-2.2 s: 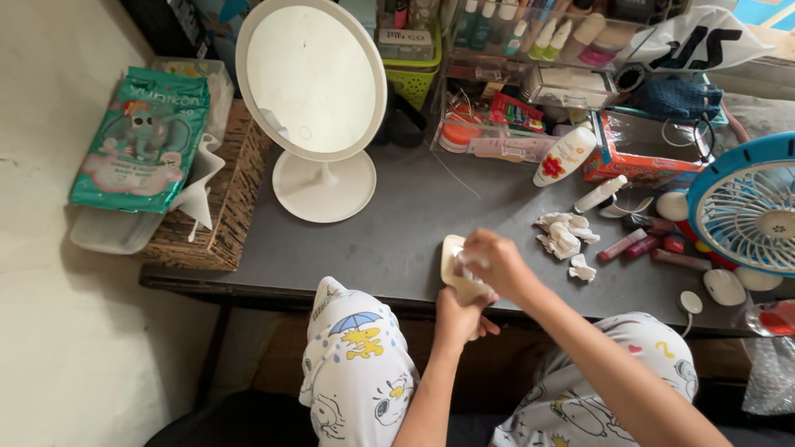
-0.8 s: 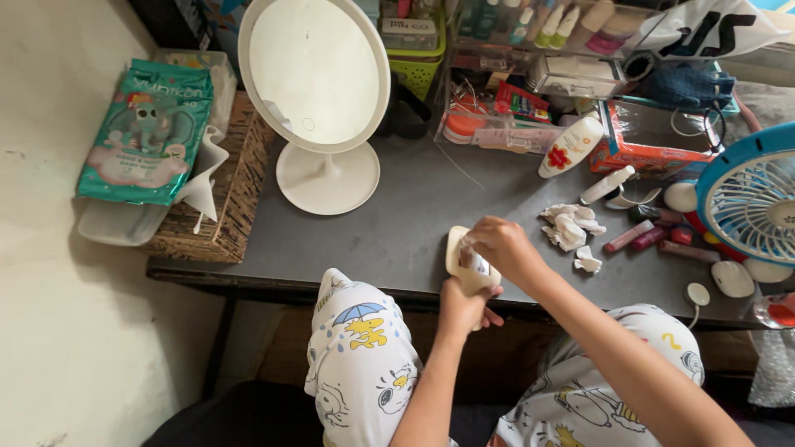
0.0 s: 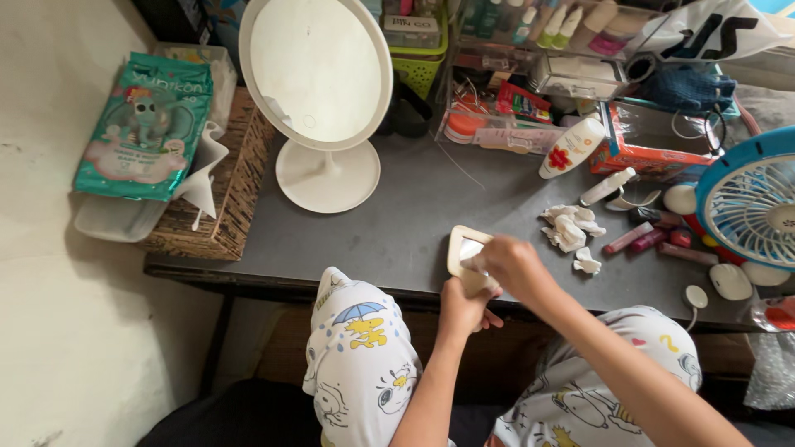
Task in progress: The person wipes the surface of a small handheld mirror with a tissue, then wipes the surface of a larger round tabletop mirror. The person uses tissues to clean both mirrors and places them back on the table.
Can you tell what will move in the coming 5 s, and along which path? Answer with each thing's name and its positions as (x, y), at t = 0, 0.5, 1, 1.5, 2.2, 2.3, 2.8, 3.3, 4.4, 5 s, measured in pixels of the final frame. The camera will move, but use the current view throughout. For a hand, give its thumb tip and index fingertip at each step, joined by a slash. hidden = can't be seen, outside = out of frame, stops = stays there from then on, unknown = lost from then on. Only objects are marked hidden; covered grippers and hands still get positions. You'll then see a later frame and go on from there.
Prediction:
small cream handheld mirror: (470, 262) (472, 263) (470, 262) (473, 263) (473, 262) (472, 263) (472, 264) (477, 266) (507, 264) (505, 260)
crumpled white tissue: (475, 262) (485, 252) (474, 251) (492, 259) (486, 259) (482, 249) (472, 268) (568, 256) (496, 290) (491, 265)
left hand: (493, 286)/(493, 285) (493, 289)/(491, 283) (492, 285)/(493, 282) (493, 290)/(493, 283) (493, 288)/(494, 283) (495, 288)/(495, 287) (494, 291)/(491, 285) (497, 288)/(498, 285) (508, 297)/(519, 315) (513, 302)/(514, 319)
right hand: (485, 263)/(473, 256) (494, 257)/(480, 246) (489, 256)/(481, 253) (503, 268)/(490, 261) (494, 266)/(476, 255) (491, 259)/(477, 247) (483, 277)/(469, 267) (564, 266)/(553, 251) (518, 309)/(503, 282) (507, 288)/(496, 267)

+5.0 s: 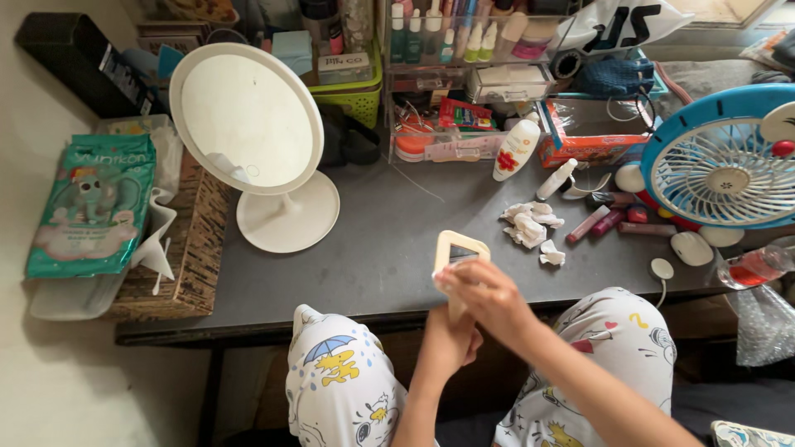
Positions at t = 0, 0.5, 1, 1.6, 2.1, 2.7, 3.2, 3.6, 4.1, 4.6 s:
small cream handheld mirror: (458, 267) (460, 271) (460, 271) (447, 266) (451, 267) (475, 267) (475, 281) (485, 282) (486, 286) (474, 287)
crumpled white tissue: (442, 276) (478, 240) (494, 264) (455, 334) (462, 353) (491, 297) (550, 251) (463, 304) (456, 301) (462, 239)
left hand: (472, 306)/(476, 323) (474, 300)/(479, 317) (472, 298)/(479, 317) (407, 293)/(476, 291) (418, 289)/(465, 308) (423, 293)/(490, 319) (449, 292)/(486, 330) (440, 307)/(490, 310) (454, 319)/(492, 328) (449, 318)/(488, 313)
right hand: (461, 295)/(446, 277) (487, 247)/(477, 231) (495, 273)/(485, 258) (466, 337)/(452, 320) (475, 363)/(465, 350) (491, 274)/(473, 274) (544, 267)/(552, 241) (489, 324)/(472, 300) (489, 316)/(472, 295) (478, 278)/(464, 243)

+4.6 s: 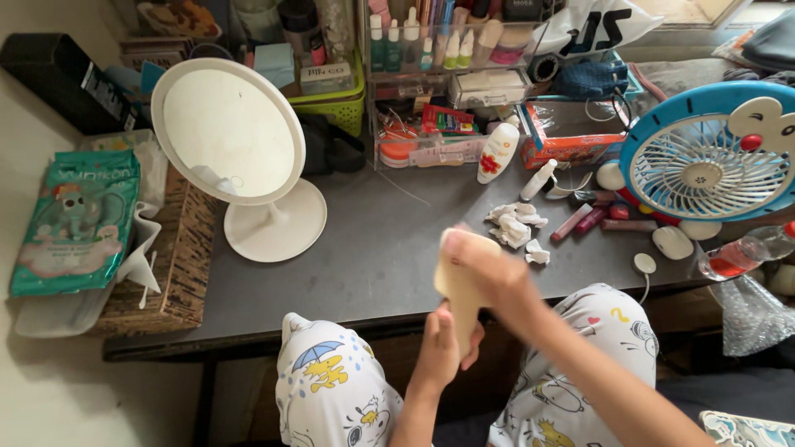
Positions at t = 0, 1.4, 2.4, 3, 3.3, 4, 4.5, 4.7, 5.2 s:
small cream handheld mirror: (462, 283) (461, 274) (423, 298) (414, 301) (404, 306) (420, 309) (412, 304) (419, 303) (421, 305)
crumpled white tissue: (448, 237) (491, 285) (451, 292) (446, 325) (460, 332) (482, 351) (438, 285) (426, 283) (426, 288)
left hand: (437, 313)/(477, 308) (454, 291)/(487, 320) (396, 298)/(425, 254) (384, 300)/(417, 266) (370, 306)/(399, 268) (356, 299)/(407, 255) (361, 290)/(389, 255) (382, 287)/(404, 253) (388, 285)/(413, 252)
right hand: (465, 274)/(450, 241) (489, 272)/(474, 271) (475, 312)/(464, 293) (473, 344)/(451, 323) (488, 342)/(467, 324) (460, 334)/(469, 350) (446, 288)/(444, 279) (431, 288)/(427, 269) (427, 288)/(423, 276)

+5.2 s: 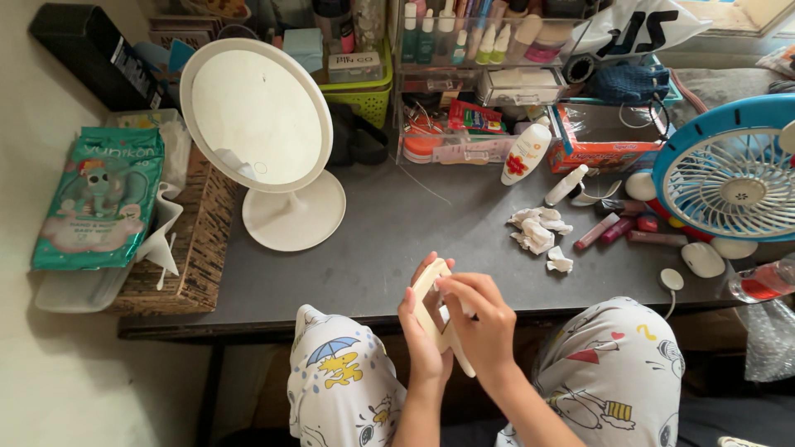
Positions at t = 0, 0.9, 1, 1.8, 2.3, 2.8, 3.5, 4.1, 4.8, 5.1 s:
crumpled white tissue: (445, 294) (476, 289) (475, 288) (435, 314) (438, 321) (475, 321) (481, 296) (440, 308) (443, 294) (447, 287)
right hand: (446, 294)/(442, 281) (477, 298)/(472, 284) (474, 292)/(473, 272) (441, 332)/(438, 319) (448, 332)/(445, 318) (483, 320)/(482, 307) (481, 304)/(479, 288) (450, 322)/(445, 305) (455, 309)/(450, 294) (458, 305)/(451, 290)

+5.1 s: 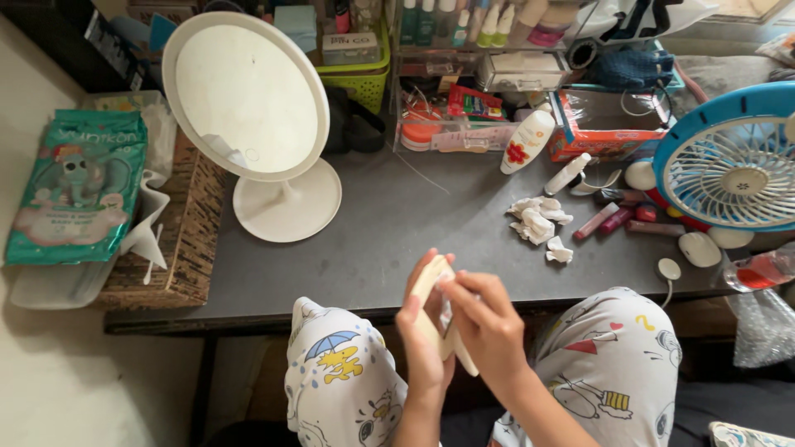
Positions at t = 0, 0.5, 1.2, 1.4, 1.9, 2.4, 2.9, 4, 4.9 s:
small cream handheld mirror: (439, 313) (455, 307) (456, 293) (459, 296) (457, 297) (466, 284) (482, 289) (477, 290) (484, 292)
crumpled white tissue: (445, 282) (541, 302) (466, 290) (462, 304) (463, 316) (520, 303) (507, 299) (492, 311) (496, 304)
left hand: (411, 295)/(431, 254) (409, 264)/(447, 226) (435, 263)/(449, 226) (435, 269)/(448, 232) (439, 267)/(444, 236) (465, 291)/(464, 236) (491, 304)/(485, 240) (481, 301)/(481, 244) (488, 309)/(491, 247)
right hand: (456, 300)/(450, 286) (556, 287)/(540, 277) (483, 306)/(472, 293) (478, 313)/(477, 300) (485, 323)/(482, 311) (523, 312)/(513, 294) (514, 312)/(508, 298) (493, 313)/(496, 302) (495, 318)/(499, 304)

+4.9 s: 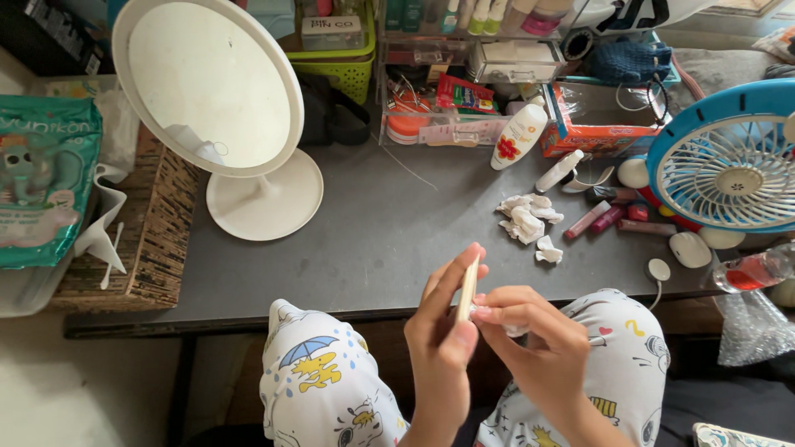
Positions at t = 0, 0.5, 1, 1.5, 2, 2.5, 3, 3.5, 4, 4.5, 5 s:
small cream handheld mirror: (466, 304) (467, 309) (453, 312) (457, 317) (452, 320) (448, 324) (451, 325) (456, 330) (455, 322) (452, 320) (447, 317)
crumpled white tissue: (479, 313) (475, 351) (506, 339) (493, 315) (460, 315) (467, 316) (468, 313) (467, 300) (517, 283) (517, 306) (491, 294)
left hand: (469, 324)/(474, 254) (467, 303)/(471, 247) (427, 302)/(447, 247) (435, 296)/(455, 248) (430, 291)/(451, 251) (414, 290)/(442, 252) (413, 295)/(442, 254) (414, 294)/(449, 253) (399, 289)/(441, 247) (392, 285)/(437, 247) (397, 289)/(431, 248)
right hand: (479, 327)/(482, 314) (475, 357)/(480, 347) (509, 328)/(503, 319) (491, 324)/(493, 313) (471, 327)/(470, 319) (474, 324)/(470, 316) (479, 321)/(473, 314) (480, 314)/(474, 304) (535, 281)/(518, 269) (496, 298)/(495, 293) (468, 296)/(472, 277)

